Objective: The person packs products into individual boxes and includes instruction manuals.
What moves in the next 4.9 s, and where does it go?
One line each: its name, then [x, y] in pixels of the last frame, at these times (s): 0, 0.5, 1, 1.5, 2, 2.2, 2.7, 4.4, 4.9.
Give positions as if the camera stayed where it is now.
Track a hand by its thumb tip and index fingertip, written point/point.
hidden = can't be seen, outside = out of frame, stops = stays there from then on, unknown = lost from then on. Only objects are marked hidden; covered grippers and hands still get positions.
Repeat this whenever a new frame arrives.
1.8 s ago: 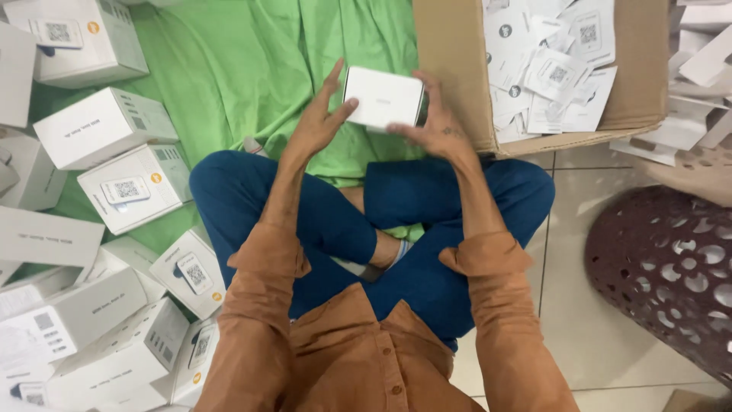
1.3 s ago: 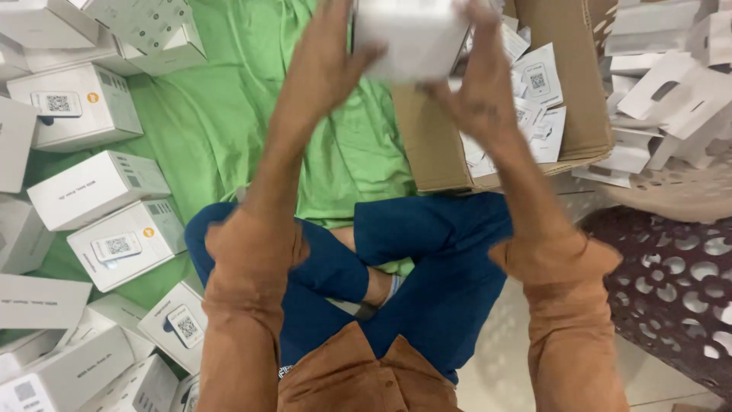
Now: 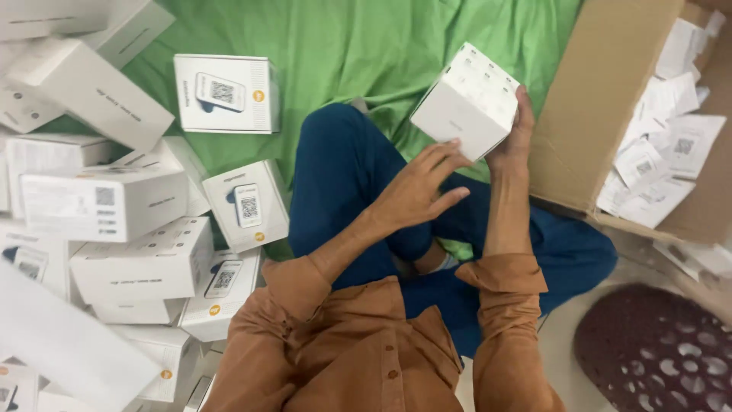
white Jio product box: [467, 101] [517, 158] [527, 168] [533, 179] [535, 147] [517, 145] [499, 157] [610, 234] [610, 234]
white folded cardboard insert: hidden hidden hidden hidden hidden hidden [493, 151] outside outside
left hand: [460, 182]/[457, 147] [481, 176]/[468, 165] [478, 196]/[454, 160] [504, 215]/[541, 202] [531, 178]/[540, 174] [539, 175]/[538, 170] unknown
right hand: [521, 92]/[491, 82] [552, 171]/[556, 151] [568, 178]/[559, 153] [588, 176]/[569, 148] [490, 218]/[535, 157] [494, 174]/[517, 154] [492, 187]/[537, 166] outside outside

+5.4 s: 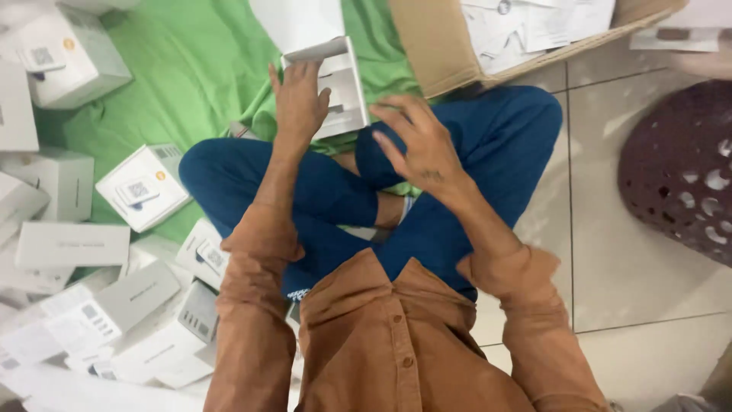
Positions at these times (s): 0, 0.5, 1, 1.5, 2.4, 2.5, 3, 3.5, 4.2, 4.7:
white Jio product box: [325, 88] [315, 85] [330, 86] [330, 86] [332, 76] [332, 77] [321, 77] [321, 77] [342, 78] [338, 56]
white slotted cardboard tray: [336, 92] [301, 66] outside hidden hidden hidden hidden hidden hidden hidden
white instruction leaflets: hidden hidden [333, 88] [333, 88] [318, 83] [317, 85] [344, 59] outside hidden hidden
left hand: [329, 87]/[320, 54] [311, 87]/[272, 55] outside unknown
right hand: [381, 135]/[374, 109] [339, 71]/[330, 41] outside [466, 61]/[474, 26] [327, 107]/[296, 54] [325, 105]/[294, 54] [359, 74]/[347, 52] outside outside [352, 42]/[348, 8]

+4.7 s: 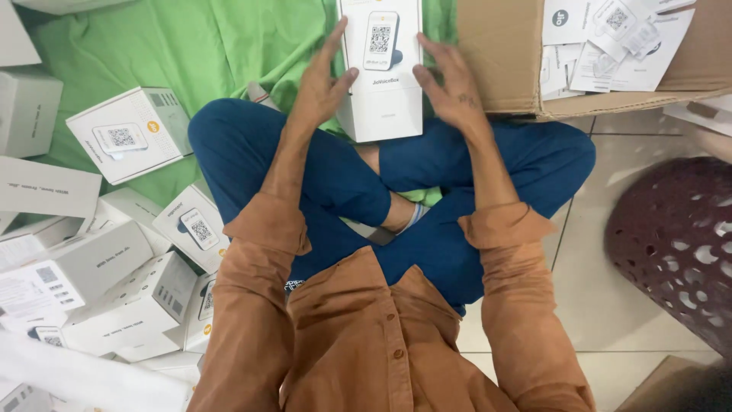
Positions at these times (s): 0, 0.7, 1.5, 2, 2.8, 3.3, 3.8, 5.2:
white Jio product box: [382, 71] [402, 48] [392, 33] [388, 104] hidden hidden hidden hidden
white Jio product box: [129, 134] [129, 134] [129, 134] [129, 134] [129, 134] [111, 75] [384, 39] [382, 44]
left hand: [356, 74]/[348, 28] [355, 62]/[348, 27] [360, 18]/outside [378, 83]/[359, 61] [96, 98]/[56, 90] [87, 99]/[74, 103] [371, 95]/[344, 24] [335, 72]/[296, 44]
right hand: [415, 74]/[421, 39] [429, 87]/[443, 21] [414, 55]/[450, 0] [403, 76]/[421, 63] [217, 65]/[225, 24] [102, 62]/[146, 43] outside [427, 81]/[439, 37]

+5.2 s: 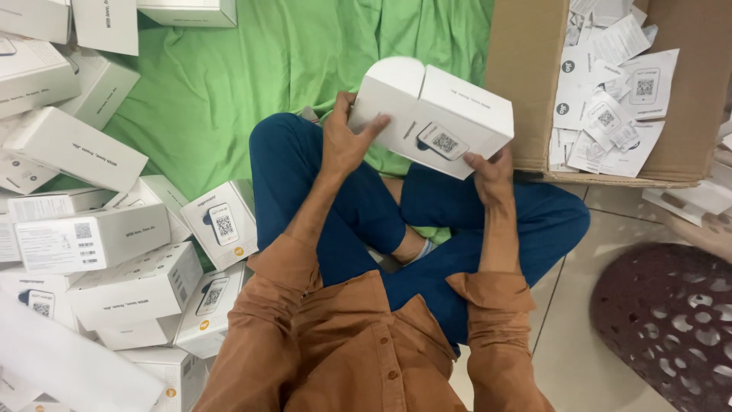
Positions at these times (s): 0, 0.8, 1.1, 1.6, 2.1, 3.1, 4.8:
white Jio product box: [435, 118] [424, 95] [427, 86] [429, 95] [403, 110] [419, 116] [444, 151]
white folded cardboard insert: hidden hidden hidden hidden [404, 104] [434, 131] hidden
left hand: [392, 131]/[363, 103] [391, 169]/[395, 161] [403, 158]/[412, 133] [409, 162]/[418, 123] [418, 159]/[407, 135] [416, 137]/[411, 93] outside
right hand: [467, 154]/[481, 122] [421, 161]/[417, 126] [435, 142]/[432, 122] [445, 136]/[441, 124] [508, 42]/[541, 24] [439, 174]/[468, 119] unknown

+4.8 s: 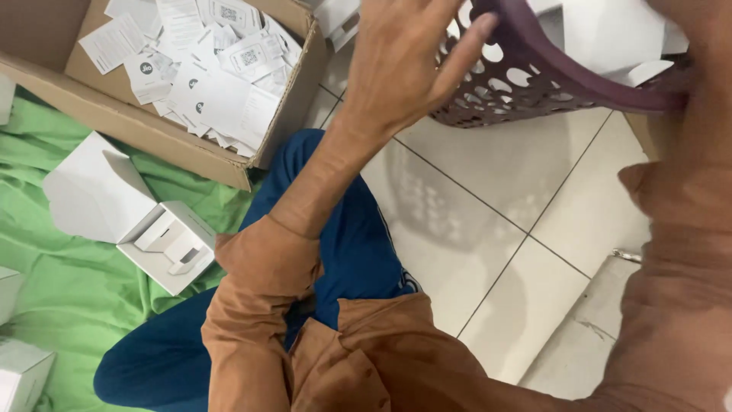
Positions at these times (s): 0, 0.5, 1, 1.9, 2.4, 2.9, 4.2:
white Jio product box: [169, 247] [169, 247] [150, 254] [148, 231] [148, 231] [145, 241] [136, 249]
white slotted cardboard tray: [170, 244] [170, 244] [165, 243] [283, 83] hidden hidden hidden
white instruction leaflets: hidden hidden hidden [181, 238] [181, 238] [182, 227] [221, 94]
left hand: [490, 30]/outside [143, 233]/[132, 223] [165, 271]/[152, 260] [265, 97]/[229, 69] [132, 185]/[127, 184] [174, 256]/[157, 247] unknown

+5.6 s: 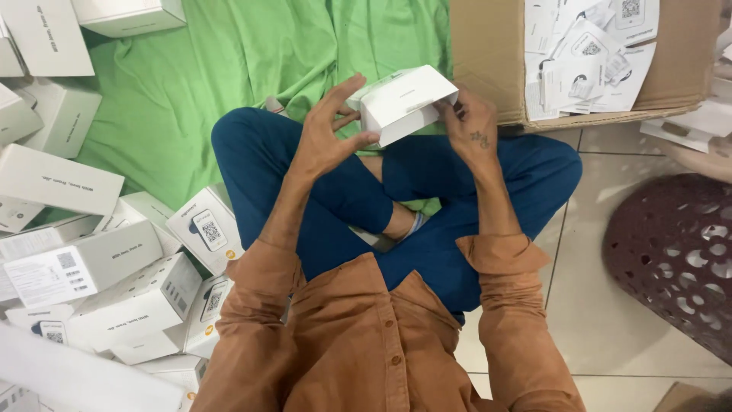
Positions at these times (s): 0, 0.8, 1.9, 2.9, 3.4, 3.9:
white Jio product box: [405, 103] [386, 97] [384, 112] hidden hidden hidden
white Jio product box: hidden hidden hidden [3, 149] [137, 59] [422, 91]
left hand: [378, 133]/[368, 88] [351, 97]/[338, 64] [365, 119]/[350, 61] [12, 259]/outside [69, 159]/[11, 140] [395, 109]/[369, 84]
right hand: [436, 108]/[437, 88] [420, 108]/[433, 65] [418, 130]/[411, 57] [11, 149]/[12, 74] [186, 72]/[186, 50] [453, 95]/[449, 83]

